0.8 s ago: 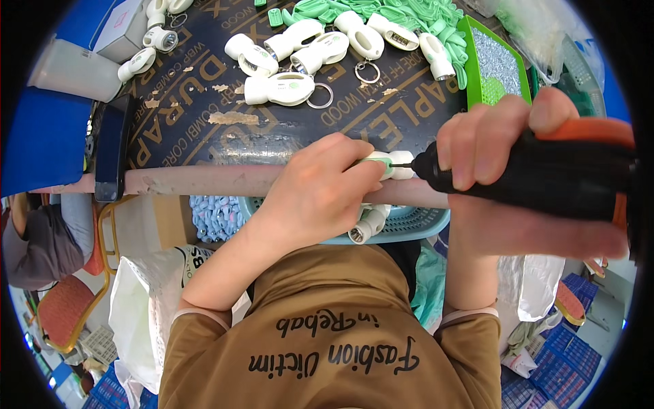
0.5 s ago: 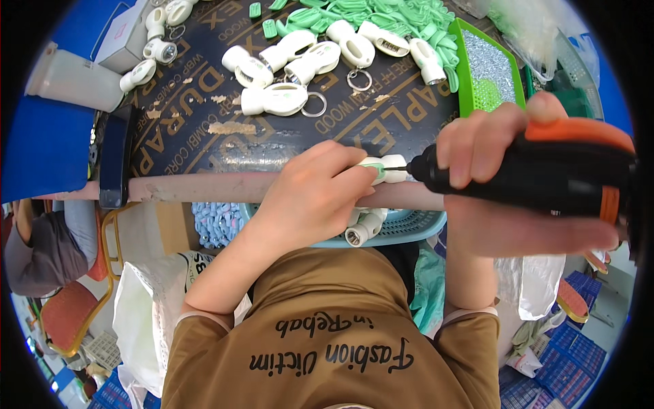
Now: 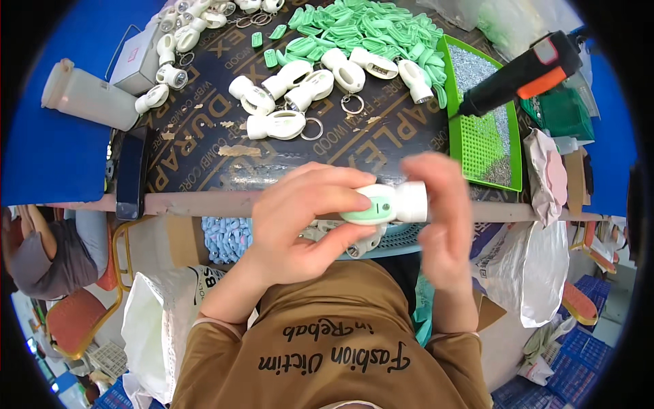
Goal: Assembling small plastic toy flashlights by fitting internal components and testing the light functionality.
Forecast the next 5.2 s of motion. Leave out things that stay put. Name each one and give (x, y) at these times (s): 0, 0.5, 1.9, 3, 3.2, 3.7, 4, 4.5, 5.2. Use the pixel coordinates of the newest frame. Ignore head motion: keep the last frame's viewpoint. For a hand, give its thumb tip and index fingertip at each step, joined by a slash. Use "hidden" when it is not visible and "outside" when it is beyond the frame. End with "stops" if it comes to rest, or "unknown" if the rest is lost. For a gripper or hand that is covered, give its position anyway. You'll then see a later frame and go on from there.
white toy flashlight with green cover: (384, 203) (401, 215) (392, 223) (391, 232) (391, 232) (389, 232) (381, 225) (377, 233) (372, 240)
left hand: (368, 228)/(363, 203) (392, 235)/(398, 188) (390, 249)/(403, 206) (388, 261)/(397, 208) (389, 262)/(399, 211) (385, 259)/(396, 212) (388, 251)/(400, 198) (381, 251)/(399, 218) (375, 264)/(398, 226)
right hand: (438, 222)/(426, 162) (429, 227)/(412, 188) (407, 251)/(414, 164) (429, 256)/(416, 163) (416, 270)/(417, 171) (426, 256)/(412, 168) (398, 241)/(413, 174) (399, 243)/(386, 201) (410, 226)/(391, 221)

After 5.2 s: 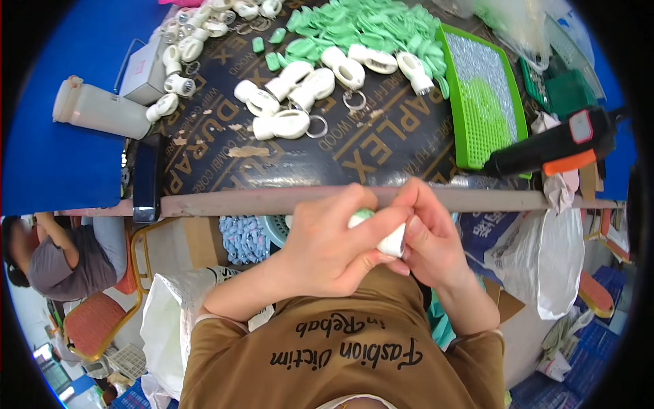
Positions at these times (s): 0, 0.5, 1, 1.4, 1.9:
white toy flashlight with key ring: (343, 67) (343, 67) (348, 75) (352, 178) (362, 192)
left hand: (383, 255)/(403, 216) (356, 241)/(369, 211) (358, 245)/(365, 233) (358, 203)/(334, 136) (370, 225)/(362, 160)
right hand: (413, 215)/(396, 212) (407, 148)/(397, 136) (359, 96)/(361, 70) (375, 188)/(374, 157) (375, 225)/(387, 172)

